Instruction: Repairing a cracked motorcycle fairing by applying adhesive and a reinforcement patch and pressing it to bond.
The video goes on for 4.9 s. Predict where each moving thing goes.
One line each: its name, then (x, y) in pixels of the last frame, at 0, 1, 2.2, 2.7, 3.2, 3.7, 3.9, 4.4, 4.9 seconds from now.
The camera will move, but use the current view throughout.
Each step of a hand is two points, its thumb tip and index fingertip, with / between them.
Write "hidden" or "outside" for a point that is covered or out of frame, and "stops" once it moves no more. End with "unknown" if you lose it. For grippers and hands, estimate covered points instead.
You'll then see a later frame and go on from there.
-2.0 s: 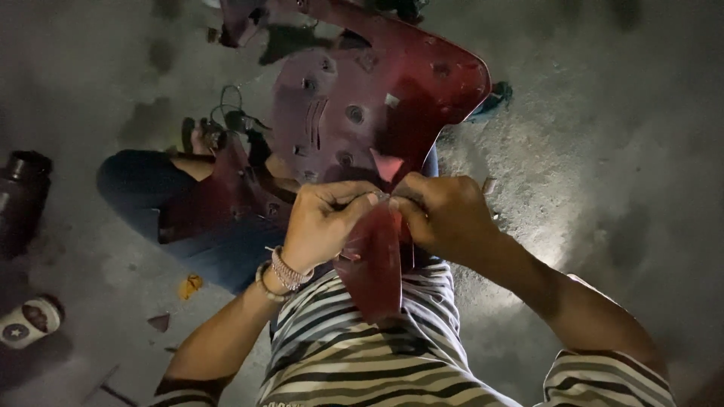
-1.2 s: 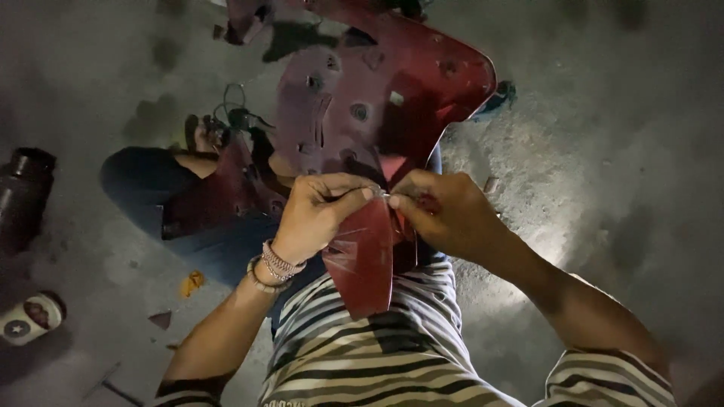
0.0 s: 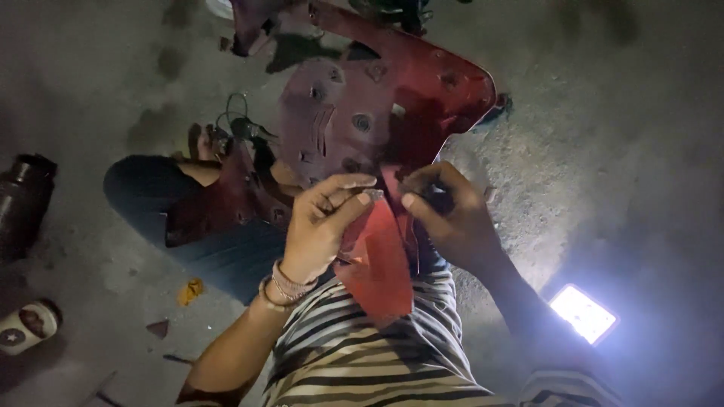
small dark red fairing piece: (378, 262) (403, 256) (329, 239) (318, 262) (320, 262) (331, 258) (325, 258) (308, 255) (301, 250)
left hand: (363, 201)/(368, 186) (376, 210)/(381, 198) (353, 318)/(314, 161) (355, 328)/(299, 152) (339, 329)/(270, 146) (387, 277)/(304, 165) (369, 337)/(313, 164) (342, 344)/(310, 172) (322, 337)/(295, 165)
right hand: (404, 200)/(413, 186) (391, 204)/(393, 193) (429, 175)/(414, 170) (365, 177)/(371, 169) (356, 176)/(362, 171) (363, 178)/(370, 170) (356, 188)/(365, 170) (371, 188)/(364, 177) (378, 189)/(386, 174)

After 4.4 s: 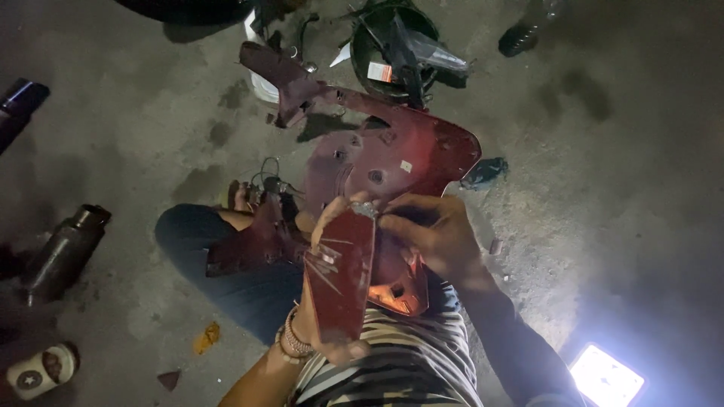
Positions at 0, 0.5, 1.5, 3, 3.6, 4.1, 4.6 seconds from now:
small dark red fairing piece: (340, 272) (336, 266) (343, 268) (327, 248) (330, 254) (342, 254) (332, 251)
left hand: (368, 351)/(344, 205) (353, 339)/(333, 200) (366, 338)/(330, 204) (343, 320)/(329, 191) (342, 324)/(330, 193) (384, 339)/(342, 205) (356, 335)/(336, 195)
right hand: (387, 226)/(381, 217) (394, 227)/(401, 214) (373, 210)/(378, 212) (375, 215)/(375, 213) (375, 217)/(387, 218) (378, 210)/(382, 216) (375, 219)/(385, 223)

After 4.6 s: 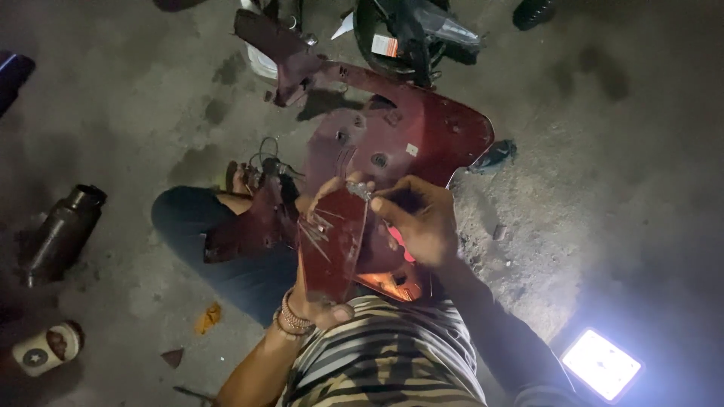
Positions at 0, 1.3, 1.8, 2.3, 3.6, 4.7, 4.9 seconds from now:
small dark red fairing piece: (333, 242) (336, 253) (333, 263) (335, 261) (338, 247) stops
small pink-red handled tool: (400, 243) hidden hidden hidden hidden (406, 227) (409, 224)
left hand: (357, 330)/(336, 181) (352, 334)/(341, 190) (346, 342)/(342, 190) (357, 346)/(342, 197) (389, 318)/(318, 195) (361, 310)/(334, 210) (370, 321)/(344, 199)

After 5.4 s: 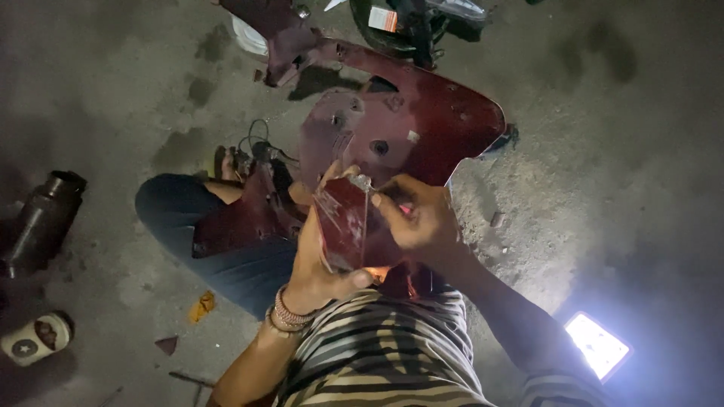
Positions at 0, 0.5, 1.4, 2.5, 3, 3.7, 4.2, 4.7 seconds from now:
small dark red fairing piece: (342, 222) (341, 226) (324, 248) (324, 254) (310, 242) (313, 246) (310, 237) (306, 227)
small pink-red handled tool: (406, 210) (404, 217) (400, 230) (383, 233) hidden hidden hidden (398, 222)
left hand: (373, 280)/(347, 179) (366, 290)/(348, 192) (340, 327)/(322, 177) (349, 326)/(328, 179) (333, 304)/(315, 156) (325, 332)/(309, 176) (338, 334)/(306, 167) (328, 308)/(316, 163)
right hand: (371, 195)/(377, 201) (369, 193)/(377, 189) (385, 201)/(386, 193) (374, 197)/(380, 193) (403, 189)/(401, 182) (372, 194)/(371, 184) (376, 190)/(375, 189) (386, 199)/(384, 196)

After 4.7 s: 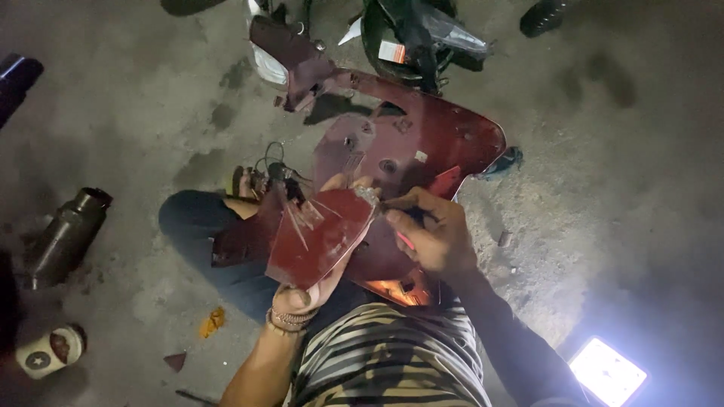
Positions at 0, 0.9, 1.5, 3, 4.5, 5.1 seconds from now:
small dark red fairing piece: (318, 236) (329, 238) (293, 205) (276, 242) (311, 200) (285, 193)
left hand: (337, 314)/(329, 179) (299, 290)/(333, 187) (269, 261)/(280, 186) (307, 310)/(216, 175) (292, 184)/(325, 176) (297, 189)/(293, 169)
right hand: (391, 215)/(390, 212) (371, 205)/(379, 191) (366, 186)/(368, 175) (358, 194)/(359, 185) (335, 237)/(343, 227) (343, 229)/(348, 225)

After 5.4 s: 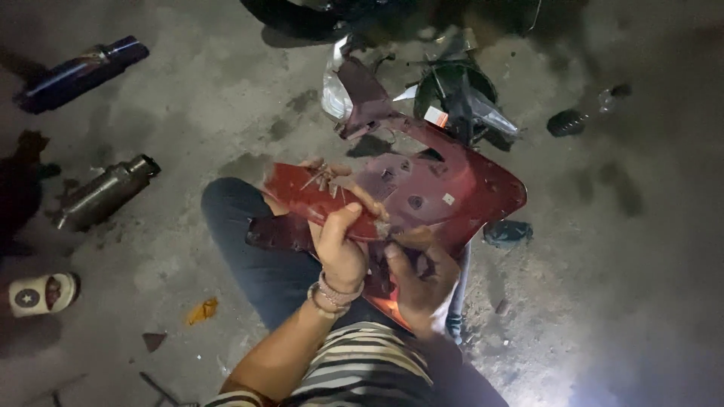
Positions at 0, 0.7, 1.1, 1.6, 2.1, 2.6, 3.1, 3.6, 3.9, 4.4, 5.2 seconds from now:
small dark red fairing piece: (320, 200) (312, 208) (307, 217) (307, 208) (308, 206) (315, 205) (309, 202) (313, 203) (328, 193) (325, 188) (314, 213)
small pink-red handled tool: hidden hidden hidden hidden (388, 296) (398, 307) (378, 290) (372, 291) (394, 308) (378, 299) (369, 303)
left hand: (354, 210)/(350, 183) (362, 232)/(378, 235) (364, 228)/(377, 236) (369, 222)/(362, 208) (351, 225)/(365, 241) (358, 233)/(363, 252) (360, 222)/(357, 240) (349, 221)/(354, 228) (358, 233)/(376, 237) (322, 195)/(363, 193) (346, 242)/(366, 236)
right hand: (390, 251)/(393, 247) (385, 254)/(391, 247) (386, 250)/(387, 248) (383, 250)/(384, 250) (373, 256)/(376, 260) (381, 262)/(378, 261) (376, 252)/(379, 250) (375, 256)/(377, 256) (381, 261)/(379, 262) (373, 260)/(374, 260) (371, 288)/(375, 292)

